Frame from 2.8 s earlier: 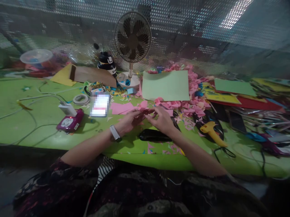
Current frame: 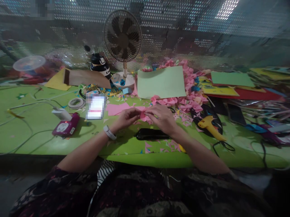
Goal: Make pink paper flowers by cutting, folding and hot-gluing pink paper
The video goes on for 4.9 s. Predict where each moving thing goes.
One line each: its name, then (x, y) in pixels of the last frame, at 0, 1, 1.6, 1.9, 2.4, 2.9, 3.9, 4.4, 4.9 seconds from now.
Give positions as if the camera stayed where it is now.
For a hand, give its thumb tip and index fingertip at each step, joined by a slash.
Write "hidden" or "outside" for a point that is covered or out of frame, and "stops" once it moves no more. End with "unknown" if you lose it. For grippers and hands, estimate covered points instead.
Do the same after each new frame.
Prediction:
left hand: (142, 117)/(142, 115) (141, 116)/(142, 115) (140, 116)/(142, 115) (140, 117)/(142, 115) (140, 115)/(141, 112) (140, 114)/(141, 110) (140, 115)/(142, 113) (138, 114)/(141, 112) (137, 107)/(137, 106)
right hand: (146, 113)/(144, 114) (147, 114)/(144, 115) (147, 114)/(144, 114) (146, 114)/(144, 114) (149, 112)/(149, 114) (149, 112)/(148, 111) (147, 115)/(146, 114) (150, 110)/(148, 106) (149, 111)/(147, 112)

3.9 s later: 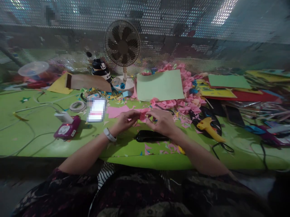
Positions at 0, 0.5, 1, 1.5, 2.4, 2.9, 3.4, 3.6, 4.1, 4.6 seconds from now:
pink paper flower: (143, 114) (143, 113) (142, 110) (141, 111) (144, 76) hidden hidden hidden hidden hidden
left hand: (139, 118)/(142, 115) (137, 117)/(141, 115) (136, 109)/(137, 108) (140, 115)/(138, 116) (140, 113)/(138, 117) (139, 113)/(138, 117) (118, 94)/(117, 99) (119, 96)/(118, 100) (123, 97)/(122, 101) (131, 103)/(131, 104)
right hand: (147, 117)/(145, 116) (149, 113)/(148, 109) (148, 113)/(146, 114) (147, 114)/(145, 116) (152, 80)/(150, 80) (157, 102)/(159, 103) (141, 114)/(141, 110) (141, 114)/(142, 111) (163, 117)/(164, 109) (150, 105)/(155, 107)

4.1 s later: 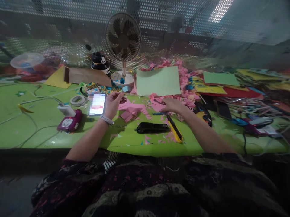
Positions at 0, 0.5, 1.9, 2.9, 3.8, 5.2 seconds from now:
small pink paper piece: hidden (152, 99) (142, 108) stops
left hand: (125, 92)/(123, 96) (133, 97)/(132, 99) (143, 106)/(143, 108) (144, 110)/(144, 108) (145, 113)/(145, 105) (139, 108)/(139, 101)
right hand: (161, 111)/(162, 104) (151, 99)/(155, 102) (146, 108)/(146, 108) (146, 108)/(147, 109) (144, 109)/(149, 113) (148, 112)/(151, 114)

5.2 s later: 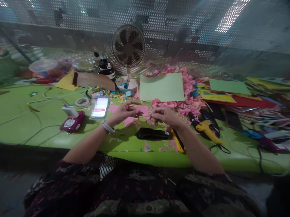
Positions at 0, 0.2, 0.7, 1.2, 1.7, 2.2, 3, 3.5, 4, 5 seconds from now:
small pink paper piece: (143, 112) (144, 113) (144, 111) (144, 113) (143, 116) (145, 114) (145, 115) (147, 118) (146, 117) (145, 116)
left hand: (140, 112)/(140, 105) (141, 116)/(142, 108) (142, 109)/(143, 110) (143, 111)/(139, 115) (144, 115)/(141, 118) (145, 116)/(147, 113) (145, 115)/(148, 115) (146, 118)/(144, 122) (147, 118)/(145, 121) (143, 117)/(142, 118)
right hand: (148, 116)/(151, 119) (148, 112)/(153, 118) (146, 113)/(148, 118) (146, 115)/(147, 117) (146, 119)/(143, 119) (145, 113)/(146, 113) (144, 114)/(146, 114) (145, 113)/(151, 119) (145, 114)/(150, 120) (144, 114)/(148, 118)

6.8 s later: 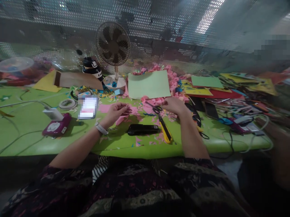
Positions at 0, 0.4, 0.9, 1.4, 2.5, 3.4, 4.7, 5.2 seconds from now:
black-handled scissors: (155, 108) (154, 107) (154, 102) (138, 109) (140, 112) stops
right hand: (163, 107)/(164, 107) (158, 111)/(160, 110) (158, 109)/(160, 106) (141, 116)/(144, 114) (139, 118)/(143, 117) stops

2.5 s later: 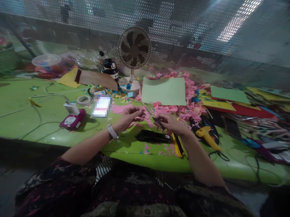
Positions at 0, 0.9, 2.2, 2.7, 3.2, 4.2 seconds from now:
black-handled scissors: (155, 119) (155, 119) (155, 119) (155, 119) (155, 120) (159, 114)
left hand: (144, 111)/(142, 112) (144, 111)/(142, 113) (144, 111)/(143, 113) (144, 111)/(142, 112) (143, 111)/(143, 112) (138, 109)/(141, 108)
right hand: (152, 125)/(155, 124) (151, 124)/(155, 124) (151, 124)/(156, 124) (151, 125)/(157, 125) (151, 124)/(157, 125) (160, 116)/(164, 118)

